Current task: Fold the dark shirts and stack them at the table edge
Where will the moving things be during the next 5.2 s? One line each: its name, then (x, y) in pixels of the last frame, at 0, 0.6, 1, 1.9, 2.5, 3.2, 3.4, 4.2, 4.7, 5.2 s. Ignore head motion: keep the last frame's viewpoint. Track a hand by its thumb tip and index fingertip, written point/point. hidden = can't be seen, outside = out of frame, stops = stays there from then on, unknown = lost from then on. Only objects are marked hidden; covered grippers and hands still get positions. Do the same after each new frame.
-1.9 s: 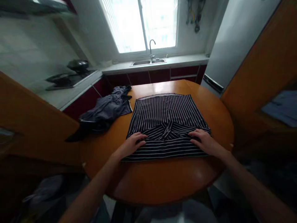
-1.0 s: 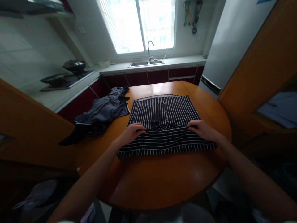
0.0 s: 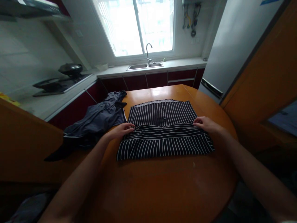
left hand: (135, 130)/(136, 128) (131, 134)/(130, 130) (129, 130)/(130, 128) (154, 122)/(155, 120) (140, 122)/(140, 120) (135, 127)/(133, 127) (136, 123)/(131, 128) (139, 121)/(137, 124) (164, 131)/(165, 123) (126, 127)/(126, 123)
right hand: (193, 124)/(193, 125) (200, 125)/(199, 121) (199, 125)/(198, 122) (174, 119)/(173, 119) (188, 119)/(189, 116) (192, 119)/(192, 116) (193, 118)/(193, 119) (193, 118)/(194, 118) (171, 128)/(172, 121) (185, 123)/(188, 117)

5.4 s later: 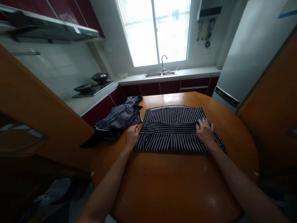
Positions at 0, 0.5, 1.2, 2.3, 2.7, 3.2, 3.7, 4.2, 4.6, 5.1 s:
black shirt with white stripes: (175, 129) (175, 129) (175, 129) (175, 129) (177, 131) (176, 148) (175, 146) (175, 143) stops
left hand: (137, 127)/(140, 124) (166, 144)/(167, 134) (165, 141)/(165, 133) (146, 148)/(146, 138) (136, 146)/(147, 141) (131, 173)/(140, 166) (163, 138)/(161, 137) (160, 134)/(160, 133) (160, 147)/(161, 136) (142, 168)/(147, 151)
right hand: (197, 125)/(199, 120) (170, 142)/(171, 132) (195, 124)/(198, 120) (211, 138)/(212, 132) (220, 153)/(208, 145) (231, 171)/(219, 163) (191, 137)/(189, 137) (191, 133)/(190, 133) (190, 143)/(189, 134) (213, 157)/(207, 143)

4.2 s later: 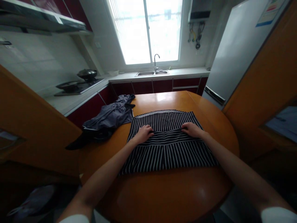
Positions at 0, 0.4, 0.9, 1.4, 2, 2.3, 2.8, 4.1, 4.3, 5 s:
black shirt with white stripes: (167, 141) (166, 141) (166, 141) (169, 141) (170, 153) (169, 140) (167, 135) (166, 135) stops
left hand: (153, 133)/(153, 132) (152, 145)/(153, 134) (135, 166)/(139, 150) (122, 170)/(135, 162) (117, 176)/(123, 175) (125, 129)/(126, 129) (133, 122)/(133, 124) (132, 123)/(133, 123) (134, 124)/(134, 125) (129, 123)/(129, 124)
right hand: (183, 130)/(182, 130) (181, 140)/(181, 131) (202, 151)/(197, 139) (219, 162)/(209, 154) (232, 155)/(227, 152) (208, 118)/(207, 119) (192, 116)/(193, 116) (195, 117)/(195, 118) stops

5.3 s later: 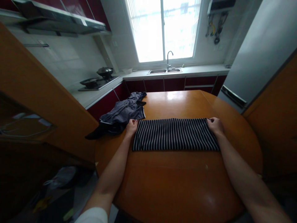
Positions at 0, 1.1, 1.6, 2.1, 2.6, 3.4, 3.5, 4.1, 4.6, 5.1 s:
left hand: (136, 120)/(136, 121) (130, 151)/(130, 151) (170, 128)/(170, 121) (149, 125)/(147, 120) (146, 123)/(144, 120) (146, 123)/(144, 119) (151, 123)/(150, 118) (170, 125)/(173, 119) (161, 124)/(159, 119) (146, 135)/(147, 127)
right hand: (207, 120)/(208, 121) (209, 125)/(212, 126) (172, 135)/(171, 127) (209, 120)/(210, 118) (207, 116)/(207, 116) (210, 112)/(208, 111) (198, 113)/(197, 111) (172, 127)/(170, 119) (190, 122)/(193, 117) (208, 126)/(209, 119)

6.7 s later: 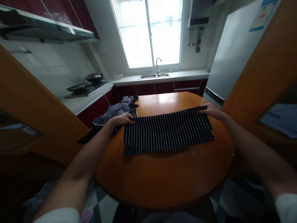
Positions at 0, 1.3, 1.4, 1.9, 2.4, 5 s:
left hand: (136, 125)/(133, 125) (137, 126)/(133, 124) (141, 124)/(137, 121) (165, 127)/(165, 121) (165, 127)/(165, 121) (149, 123)/(149, 119)
right hand: (196, 112)/(199, 113) (185, 118)/(188, 115) (183, 118)/(185, 114) (170, 125)/(171, 119) (192, 117)/(194, 114) (148, 130)/(147, 127)

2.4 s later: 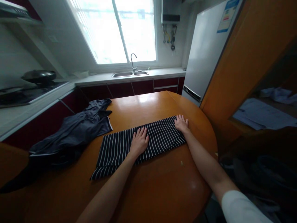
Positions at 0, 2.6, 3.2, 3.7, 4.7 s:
black shirt with white stripes: (145, 142) (144, 146) (141, 146) stops
left hand: (148, 136)/(147, 129) (126, 137)/(126, 131) (126, 146)/(127, 135) (123, 149)/(124, 138) (132, 141)/(131, 134)
right hand: (175, 119)/(177, 116) (125, 148)/(124, 143) (153, 124)/(152, 124) (151, 125)/(151, 126) (150, 127)/(149, 125)

